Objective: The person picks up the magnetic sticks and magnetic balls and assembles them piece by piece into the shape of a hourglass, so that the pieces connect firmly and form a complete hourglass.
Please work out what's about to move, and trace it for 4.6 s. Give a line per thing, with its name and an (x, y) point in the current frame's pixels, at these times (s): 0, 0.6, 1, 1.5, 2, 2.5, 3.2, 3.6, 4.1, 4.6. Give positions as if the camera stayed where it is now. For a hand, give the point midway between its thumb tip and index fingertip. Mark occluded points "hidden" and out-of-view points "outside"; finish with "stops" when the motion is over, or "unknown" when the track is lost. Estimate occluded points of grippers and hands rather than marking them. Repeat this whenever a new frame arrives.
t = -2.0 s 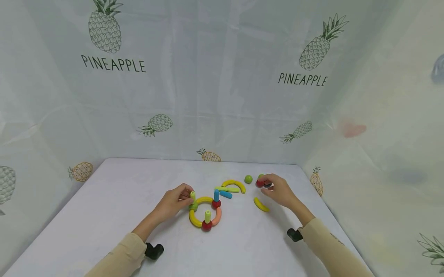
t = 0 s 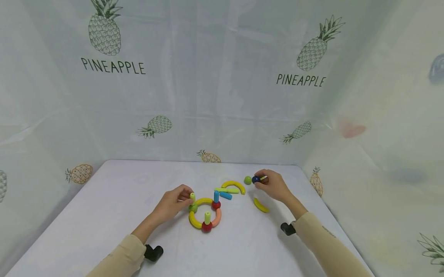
dark blue magnetic ball: (256, 179) (229, 181) (219, 185) (216, 187) (211, 190) (207, 191) (205, 192) stops
right hand: (257, 183) (229, 185) (219, 188) (216, 191) (211, 192) (207, 194) (204, 195) (204, 196) (209, 200) (211, 217)

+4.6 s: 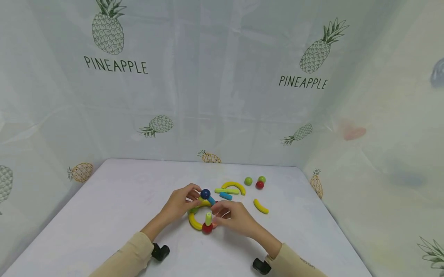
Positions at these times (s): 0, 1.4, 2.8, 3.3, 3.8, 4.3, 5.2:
light green magnetic stick: (209, 219) (209, 209) (211, 207) stops
right hand: (212, 218) (209, 211) (210, 208) (211, 206) (212, 206) (227, 199) (224, 198)

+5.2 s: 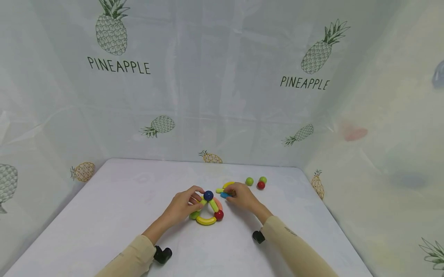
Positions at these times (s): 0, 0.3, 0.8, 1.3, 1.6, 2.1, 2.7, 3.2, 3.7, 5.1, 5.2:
blue magnetic stick: (225, 195) (225, 196) (226, 198) (217, 186) (212, 185) stops
left hand: (204, 202) (204, 202) (204, 202) (204, 202) (204, 202) (204, 202) (204, 203) (204, 203) (204, 203) (208, 189) (208, 189)
right hand: (225, 198) (225, 199) (226, 201) (217, 190) (213, 189) stops

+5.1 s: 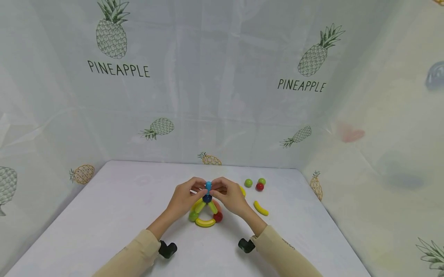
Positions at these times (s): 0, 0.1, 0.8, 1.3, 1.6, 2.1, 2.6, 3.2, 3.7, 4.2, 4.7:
red magnetic ball: (259, 187) (259, 187) (259, 187) (259, 187) (260, 187) (261, 187) (262, 190) (245, 182) (226, 178) (212, 178) (208, 179)
right hand: (210, 192) (210, 192) (237, 192) (257, 190) (259, 191) (262, 191) (262, 193) (245, 185) (226, 181) (214, 181) (210, 182)

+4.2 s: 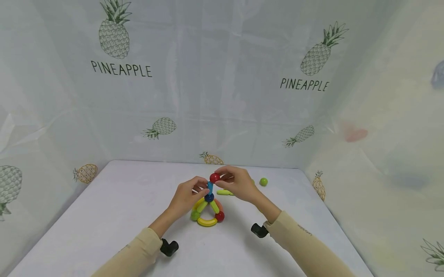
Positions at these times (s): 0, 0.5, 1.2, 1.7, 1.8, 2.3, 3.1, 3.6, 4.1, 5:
red magnetic ball: (214, 178) (211, 178) (210, 178) (207, 178) (206, 178) (200, 179) stops
left hand: (209, 190) (209, 190) (208, 180) (207, 179) (206, 179) (200, 180) (198, 180) stops
right hand: (216, 181) (212, 181) (211, 181) (212, 182) (215, 183) (228, 191) (230, 196) stops

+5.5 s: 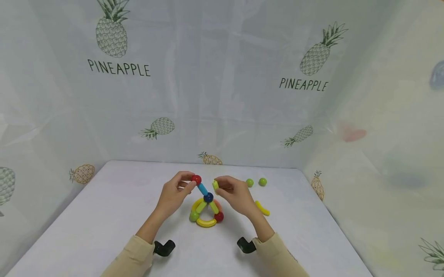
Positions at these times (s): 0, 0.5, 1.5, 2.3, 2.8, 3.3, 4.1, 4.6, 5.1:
right hand: (215, 188) (213, 185) (210, 187) (209, 188) (209, 188) (216, 185) (247, 183) stops

